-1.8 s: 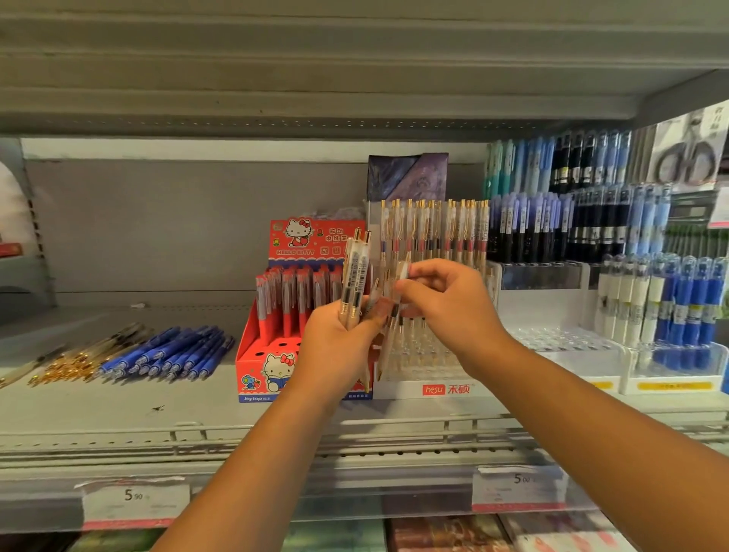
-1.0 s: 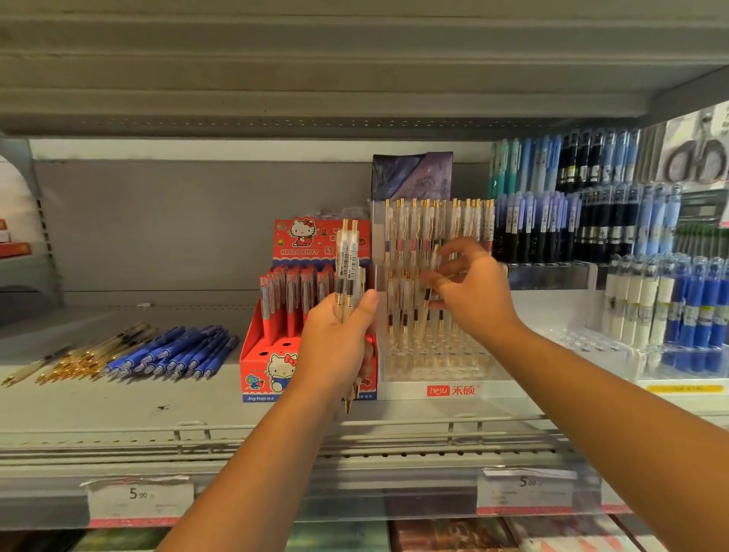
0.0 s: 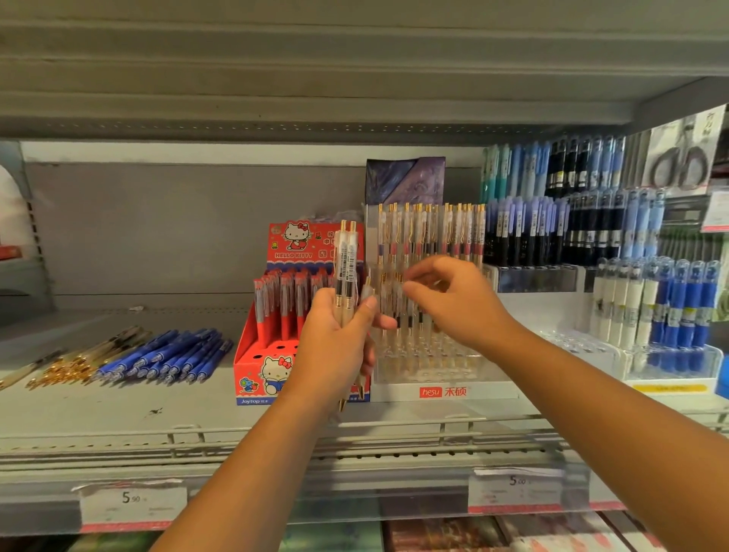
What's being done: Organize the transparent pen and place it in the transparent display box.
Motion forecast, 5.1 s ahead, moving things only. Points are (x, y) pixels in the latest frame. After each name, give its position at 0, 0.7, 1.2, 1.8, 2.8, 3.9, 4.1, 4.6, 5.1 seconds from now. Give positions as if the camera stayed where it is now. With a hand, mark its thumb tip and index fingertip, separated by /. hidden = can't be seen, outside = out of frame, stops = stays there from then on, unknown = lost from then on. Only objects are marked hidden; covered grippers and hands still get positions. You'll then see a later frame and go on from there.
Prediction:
bunch of transparent pens: (345, 294) (350, 297) (341, 299) (356, 297) (363, 298) (357, 295) (359, 293) (361, 295) hidden
transparent pen with gold tip: (363, 298) (389, 322) (438, 290) (428, 317) hidden hidden hidden hidden hidden
transparent pen with gold tip: hidden hidden hidden (377, 299) (384, 305) (445, 292) (443, 304) (442, 319) hidden
transparent pen with gold tip: hidden hidden hidden hidden hidden hidden hidden (376, 288) (401, 304)
left hand: (372, 295)/(364, 298) (377, 298)/(381, 298) (363, 290)/(361, 319) (368, 306)/(377, 299) (382, 308)/(392, 302) (371, 308)/(385, 304) (378, 311)/(386, 306) (383, 313)/(375, 305) (395, 327)/(396, 319)
right hand: (404, 281)/(401, 273) (409, 280)/(405, 276) (454, 252)/(453, 243) (426, 285)/(423, 280) (388, 286)/(392, 267) (453, 266)/(455, 247) (444, 280)/(445, 266) (437, 290)/(446, 278) (400, 279)/(401, 265)

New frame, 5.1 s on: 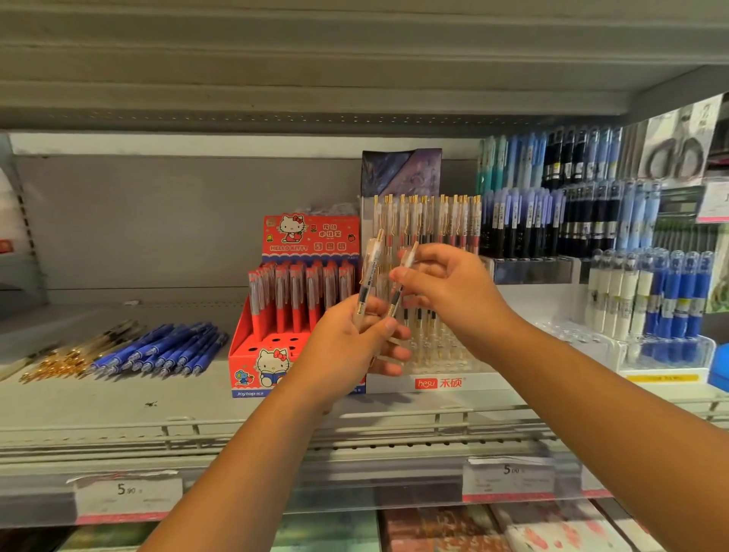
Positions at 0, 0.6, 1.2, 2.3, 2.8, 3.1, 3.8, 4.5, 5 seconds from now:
transparent pen with gold tip: (396, 296) (431, 297) (460, 282) hidden hidden hidden hidden hidden hidden
transparent pen with gold tip: (364, 290) (365, 274) (383, 280) (403, 310) (441, 292) (469, 285) (458, 306) (473, 305) hidden
left hand: (390, 319)/(391, 311) (371, 274)/(381, 315) (377, 299)/(386, 302) (414, 337)/(397, 325) (404, 317)/(398, 316) (427, 319)/(421, 259) (432, 316)/(439, 248) (433, 300)/(430, 234) (181, 405)/(183, 360)
right hand: (395, 270)/(396, 257) (431, 263)/(442, 241) (463, 247)/(472, 238) (405, 270)/(421, 256) (445, 258)/(457, 237) (478, 250)/(485, 234) (451, 282)/(457, 268) (469, 296)/(475, 269) (256, 395)/(248, 368)

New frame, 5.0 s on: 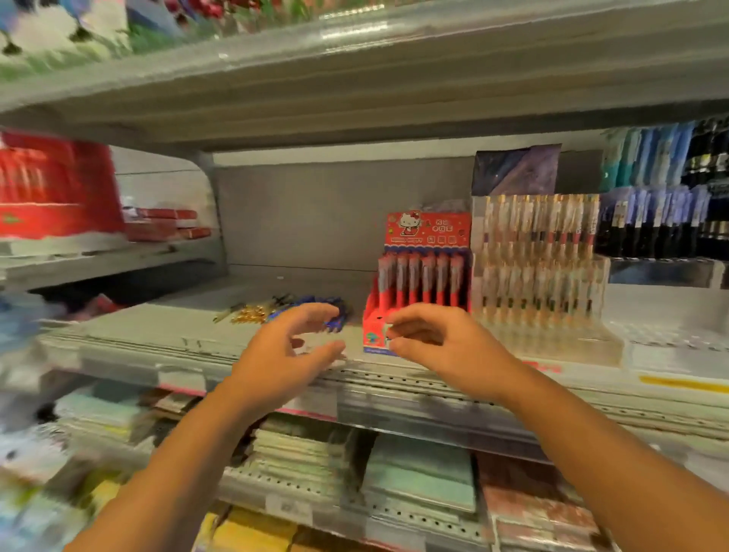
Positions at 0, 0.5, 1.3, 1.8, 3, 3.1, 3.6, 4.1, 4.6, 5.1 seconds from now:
bunch of transparent pens: (244, 311) (244, 311) (244, 311) (257, 318) (259, 318) (258, 317) (266, 318) (258, 277) (261, 250) (263, 250)
transparent pen with gold tip: hidden hidden hidden hidden (282, 307) (280, 307) (278, 306) (260, 268) (266, 245) (284, 257)
left hand: (343, 343)/(344, 314) (195, 304)/(200, 291) (259, 301)/(228, 313) (250, 304)/(244, 310) (253, 309)/(247, 313) (249, 311)/(244, 313) (241, 307)/(253, 308) (252, 266)/(254, 268) (253, 228)/(256, 240) (250, 227)/(259, 249)
right hand: (390, 344)/(384, 326) (233, 294)/(235, 286) (261, 302)/(266, 304) (262, 307)/(268, 303) (269, 301)/(270, 301) (268, 299)/(270, 302) (267, 297)/(269, 294) (249, 263)/(261, 255) (258, 241)/(268, 237) (273, 251)/(298, 225)

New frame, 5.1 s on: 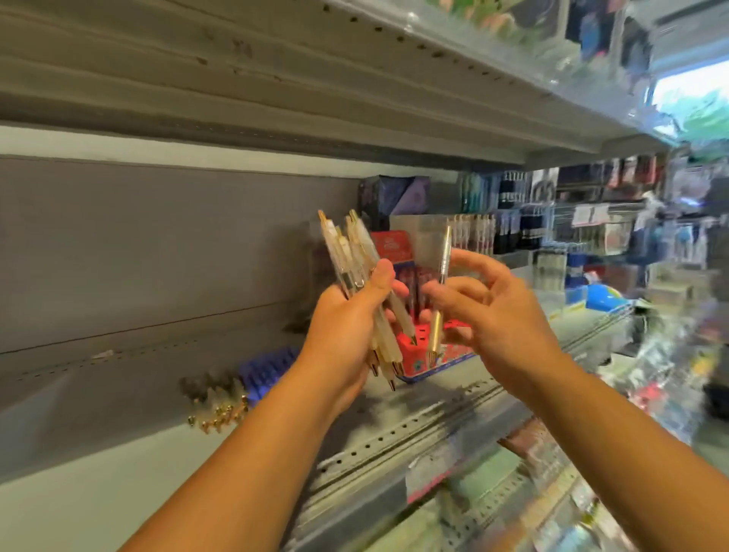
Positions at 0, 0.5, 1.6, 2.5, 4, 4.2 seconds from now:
bunch of transparent pens: (364, 294) (604, 304) (540, 272) (519, 286) (517, 281) (507, 286)
transparent pen with gold tip: (441, 294) (642, 306) (523, 260) (508, 284) hidden hidden
left hand: (396, 262)/(411, 290) (616, 280)/(619, 298) (548, 260)/(531, 257) (521, 271)/(512, 268) (519, 269)/(514, 270) (512, 270)/(500, 275)
right hand: (429, 289)/(440, 253) (633, 306)/(635, 265) (516, 255)/(527, 227) (501, 286)/(502, 266) (526, 245)/(532, 229) (518, 253)/(528, 241)

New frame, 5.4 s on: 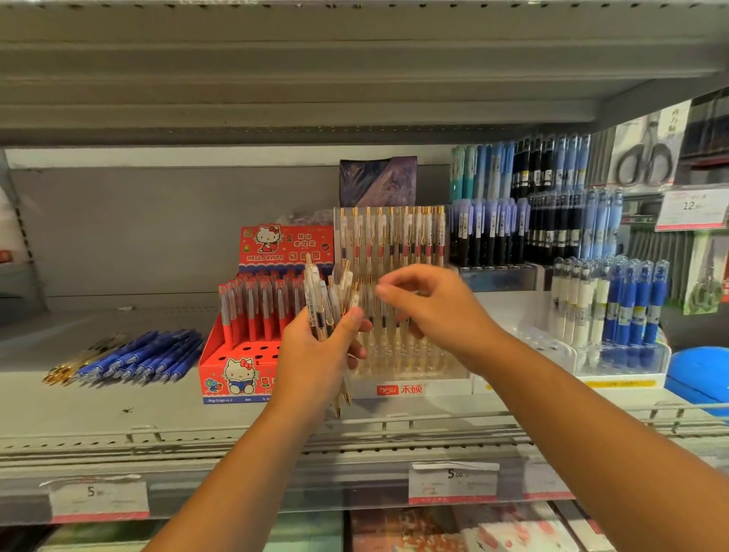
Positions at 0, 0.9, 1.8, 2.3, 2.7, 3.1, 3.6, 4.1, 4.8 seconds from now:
bunch of transparent pens: (330, 319) (286, 314) (293, 319) (303, 320) (307, 322) (292, 322) (297, 320) (298, 319) (304, 325)
transparent pen with gold tip: hidden (352, 289) (345, 324) hidden hidden hidden hidden hidden hidden
transparent pen with gold tip: hidden hidden hidden (322, 335) (334, 342) (356, 305) (367, 307) (360, 324) hidden
left hand: (357, 305)/(357, 305) (302, 297)/(308, 301) (316, 305)/(319, 309) (328, 308)/(330, 312) (341, 319)/(341, 315) (322, 305)/(314, 304) (322, 310)/(320, 313) (320, 308)/(323, 312) (342, 318)/(342, 319)
right hand: (377, 288)/(376, 284) (359, 248)/(359, 240) (343, 293)/(343, 287) (329, 282)/(330, 279) (325, 305)/(330, 290) (362, 273)/(361, 256) (377, 278)/(375, 262) (363, 301)/(360, 285) (322, 313)/(326, 309)

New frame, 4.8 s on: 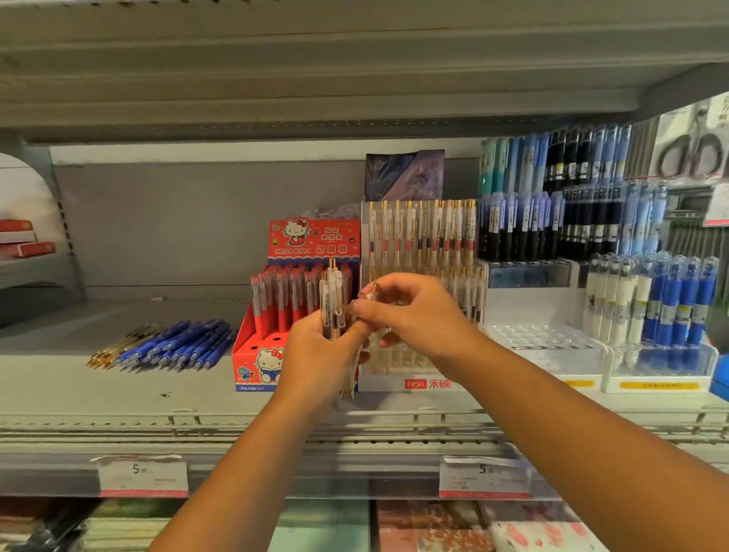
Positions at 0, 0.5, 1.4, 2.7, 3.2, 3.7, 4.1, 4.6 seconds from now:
bunch of transparent pens: (336, 316) (330, 314) (337, 312) (348, 311) (344, 308) (355, 313) stops
transparent pen with gold tip: (364, 319) (402, 303) (400, 319) hidden hidden hidden hidden hidden
transparent pen with gold tip: hidden hidden hidden (410, 300) (426, 292) (418, 316) hidden hidden
transparent pen with gold tip: hidden hidden hidden hidden hidden (370, 303) (379, 304) (391, 314)
left hand: (374, 310)/(374, 311) (357, 299)/(359, 304) (354, 305)/(367, 294) (367, 294)/(380, 294) (363, 299)/(373, 297) (377, 305)/(374, 320) (376, 305)/(389, 320) (382, 304)/(397, 310)
right hand: (354, 305)/(357, 302) (412, 264)/(412, 249) (401, 291)/(401, 283) (422, 266)/(422, 253) (439, 260)/(439, 245) (415, 288)/(416, 282) (416, 273)/(419, 266) (395, 288)/(395, 280)

